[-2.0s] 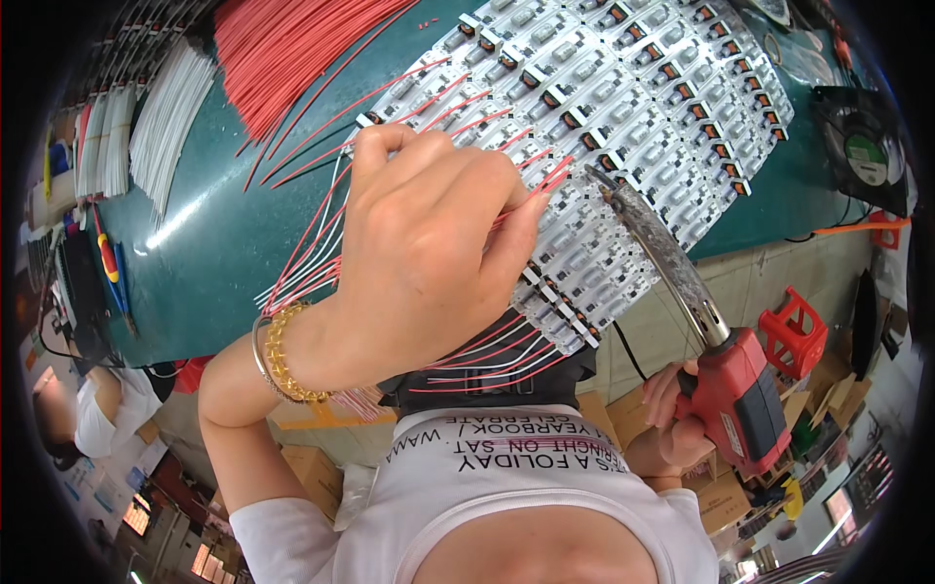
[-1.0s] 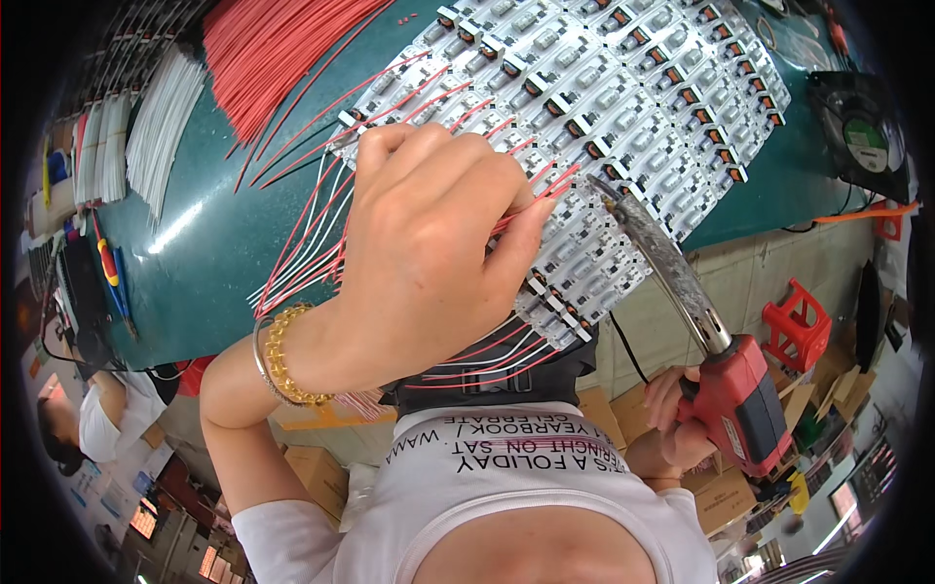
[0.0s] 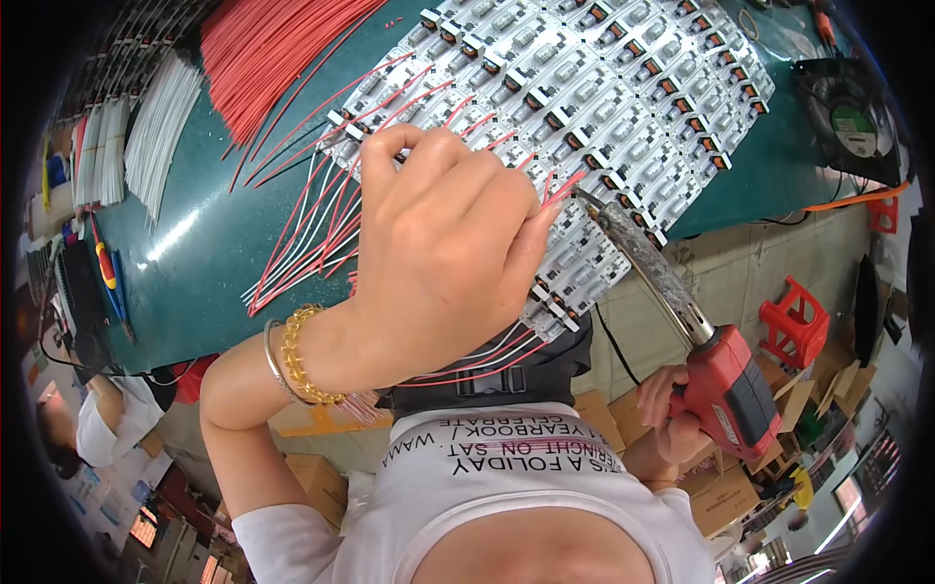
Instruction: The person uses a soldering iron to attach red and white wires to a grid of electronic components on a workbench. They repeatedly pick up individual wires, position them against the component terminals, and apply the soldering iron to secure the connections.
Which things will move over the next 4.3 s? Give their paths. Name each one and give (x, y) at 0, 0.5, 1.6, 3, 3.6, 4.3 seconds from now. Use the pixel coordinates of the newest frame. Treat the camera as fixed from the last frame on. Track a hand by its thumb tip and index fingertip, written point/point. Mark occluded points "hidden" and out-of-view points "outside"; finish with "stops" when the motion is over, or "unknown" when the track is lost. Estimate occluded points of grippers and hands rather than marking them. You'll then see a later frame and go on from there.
red soldering gun: (716, 362) (722, 369) (719, 369) (882, 227) (806, 331) (723, 383)
small bunch of red wires: (546, 204) (556, 199) (565, 215) (567, 224) (549, 245) (583, 240)
left hand: (530, 213)/(514, 221) (526, 212)/(519, 223) (540, 222)/(541, 238) (551, 235)/(536, 248) (538, 247)/(531, 256) (566, 251)/(558, 254)
right hand: (687, 436)/(683, 358) (689, 446)/(688, 347) (687, 449)/(681, 369) (846, 239)/(839, 206) (766, 403)/(769, 308) (689, 459)/(687, 371)

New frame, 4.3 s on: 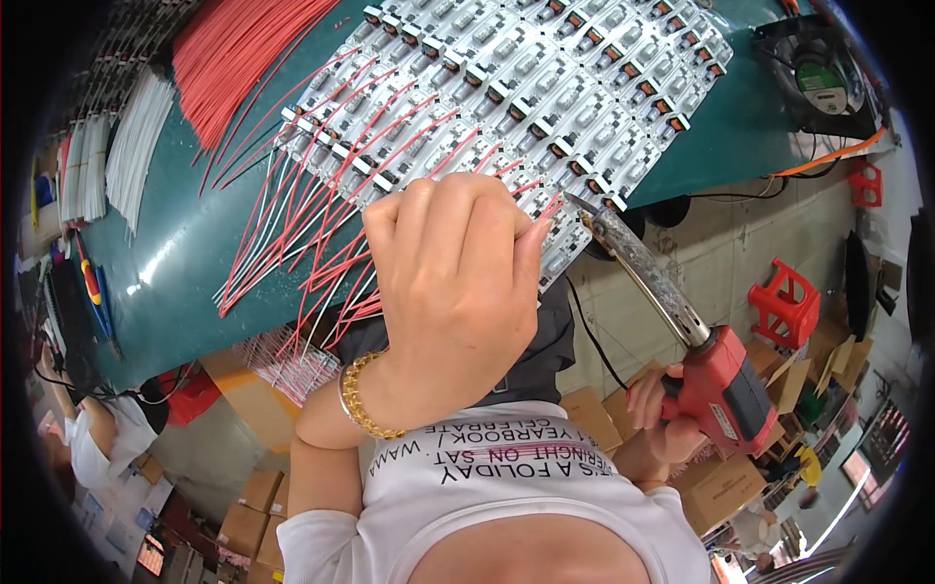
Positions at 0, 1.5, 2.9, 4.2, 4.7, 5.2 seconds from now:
red soldering gun: (711, 361) (710, 366) (705, 376) (705, 381) (750, 347) (764, 268)
small bunch of red wires: (544, 216) (550, 217) (562, 230) (575, 239) hidden hidden
left hand: (527, 230)/(517, 231) (527, 226)/(525, 232) (536, 236)/(534, 242) (550, 247)/(556, 254) (530, 243)/(531, 233) (168, 139)/(162, 129)
right hand: (682, 443)/(672, 352) (676, 440)/(670, 355) (679, 444)/(672, 368) (681, 446)/(670, 372) (715, 419)/(702, 321) (734, 354)/(725, 253)

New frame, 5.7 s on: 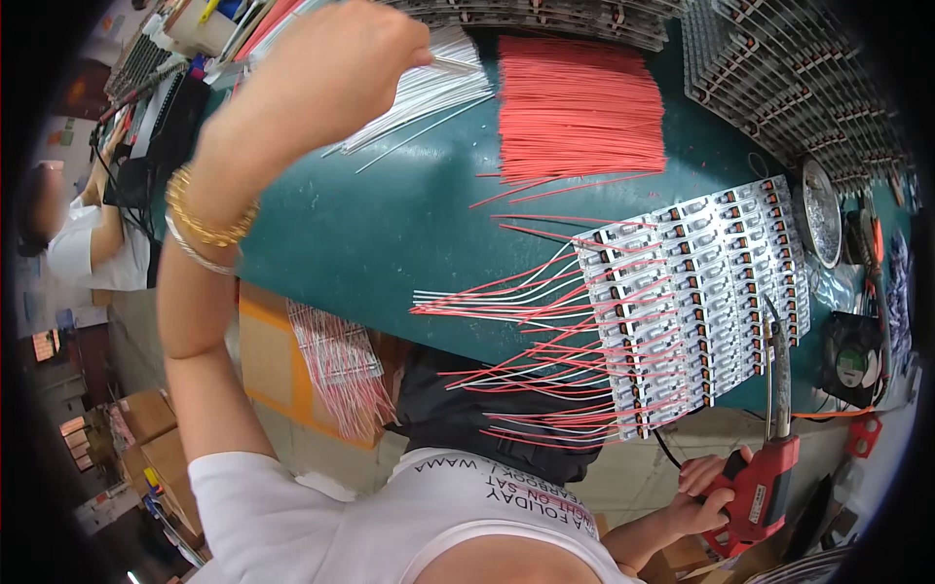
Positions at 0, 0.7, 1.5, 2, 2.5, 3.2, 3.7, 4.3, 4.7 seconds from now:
red soldering gun: (771, 457) (788, 440) (756, 360) (762, 375) (770, 394) (747, 384) (748, 380) (756, 400) (755, 412)
small bunch of white wires: (431, 61) (528, 161) (595, 237) (596, 236) (610, 246) (599, 247) (598, 244) (597, 244) (610, 261)
left hand: (407, 55)/(402, 54) (531, 142)/(515, 136) (623, 222)/(610, 218) (624, 219)/(611, 216) (624, 237)/(624, 228) (617, 234)/(615, 230) (619, 233)/(618, 229) (619, 234)/(616, 228) (625, 251)/(629, 245)
right hand: (730, 499)/(751, 441) (747, 485)/(768, 423) (738, 428)/(723, 386) (738, 444)/(731, 383) (739, 466)/(739, 395) (721, 447)/(717, 400) (719, 447)/(716, 398) (716, 467)/(718, 397) (719, 478)/(713, 410)

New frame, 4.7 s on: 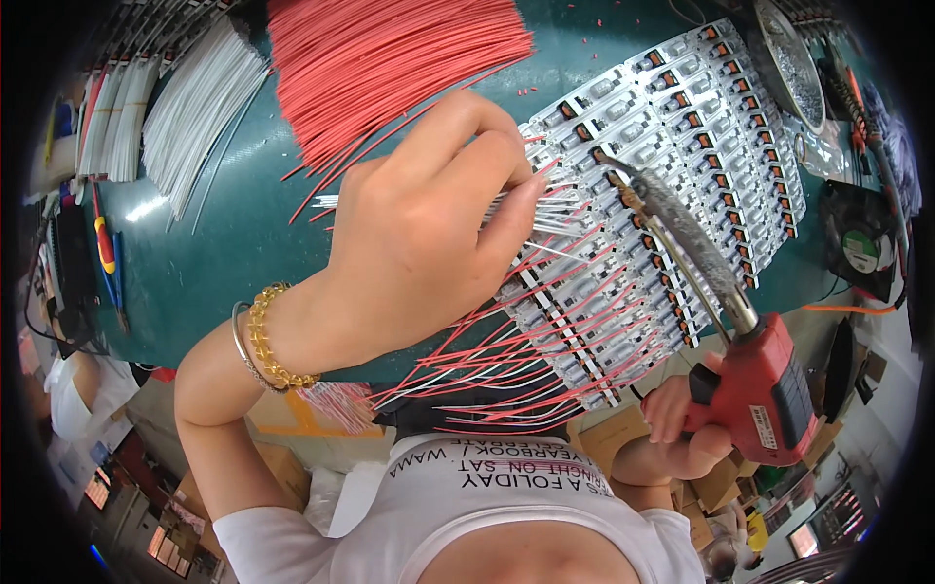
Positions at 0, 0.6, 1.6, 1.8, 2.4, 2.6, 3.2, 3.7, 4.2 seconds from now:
red soldering gun: (754, 349) (746, 356) (735, 360) (732, 352) (753, 359) (758, 368) (762, 369) (742, 372) (749, 377)
small bunch of white wires: (494, 210) (545, 220) (550, 237) (554, 232) (553, 240) (552, 247) (542, 257) (561, 280) (562, 283)
left hand: (514, 187)/(512, 181) (511, 186)/(510, 187) (525, 200)/(524, 199) (527, 199)/(529, 197) (535, 212)/(544, 203) (537, 219)/(548, 204) (538, 202)/(538, 199) (541, 222)/(541, 219) (537, 224)/(538, 225)
right hand: (715, 448)/(701, 345) (701, 449)/(696, 352) (702, 454)/(692, 366) (702, 444)/(691, 364) (724, 452)/(689, 384) (729, 460)/(679, 428) (723, 465)/(714, 359) (705, 461)/(695, 370) (714, 466)/(701, 372)

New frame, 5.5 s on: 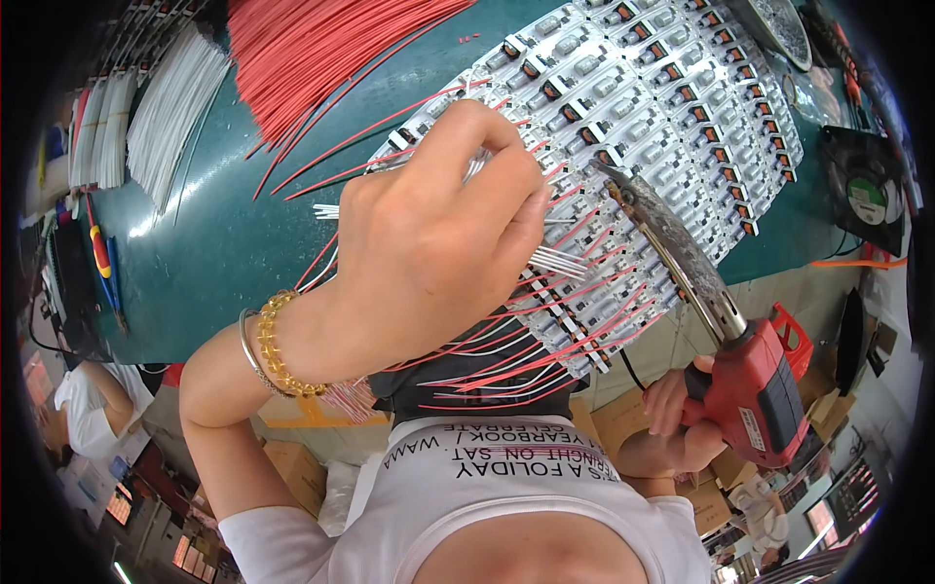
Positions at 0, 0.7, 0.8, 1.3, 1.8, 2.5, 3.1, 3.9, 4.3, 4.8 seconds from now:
red soldering gun: (745, 356) (747, 367) (742, 365) (740, 370) (749, 367) (755, 383) (733, 392) (733, 399) (733, 408) (748, 406)
small bunch of white wires: (536, 257) (534, 276) (555, 284) (566, 284) (551, 277) (575, 233) (582, 228) (563, 273) (568, 274) (516, 281)
left hand: (510, 195)/(518, 187) (529, 216)/(530, 212) (538, 221)/(540, 216) (537, 217)/(535, 216) (549, 216)/(547, 213) (558, 237)/(556, 247) (557, 234)/(557, 247) (566, 258)/(569, 262) (567, 257)/(570, 261) (580, 274)/(581, 284)
right hand: (715, 445)/(700, 343) (708, 458)/(699, 351) (709, 458)/(696, 354) (698, 459)/(693, 367) (717, 449)/(703, 350) (723, 468)/(712, 362) (693, 469)/(690, 379) (707, 477)/(702, 382) (696, 470)/(693, 391) (712, 480)/(709, 382)

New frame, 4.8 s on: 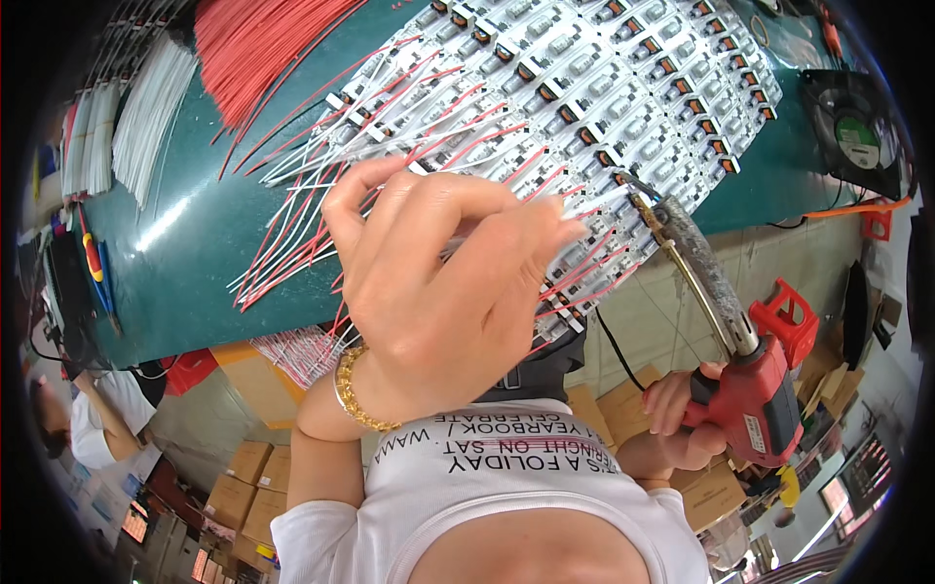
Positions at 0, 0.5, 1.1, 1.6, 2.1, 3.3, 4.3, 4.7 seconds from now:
red soldering gun: (752, 369) (722, 373) (739, 381) (727, 388) (730, 394) (738, 395) (758, 357) (761, 358)
small bunch of white wires: (465, 234) (571, 220) (485, 229) (591, 232) (585, 237) (528, 254) (435, 193) (445, 213)
left hand: (537, 223)/(534, 230) (537, 227)/(538, 242) (540, 221)/(540, 235) (552, 236)/(555, 255) (550, 236)/(553, 255) (572, 255)/(575, 267) (494, 201)/(502, 173) (491, 219)/(500, 199)
right hand: (717, 456)/(706, 346) (692, 452)/(684, 371) (705, 455)/(698, 358) (700, 453)/(689, 377) (692, 483)/(699, 383) (706, 465)/(705, 368) (730, 462)/(720, 324) (732, 454)/(718, 322)

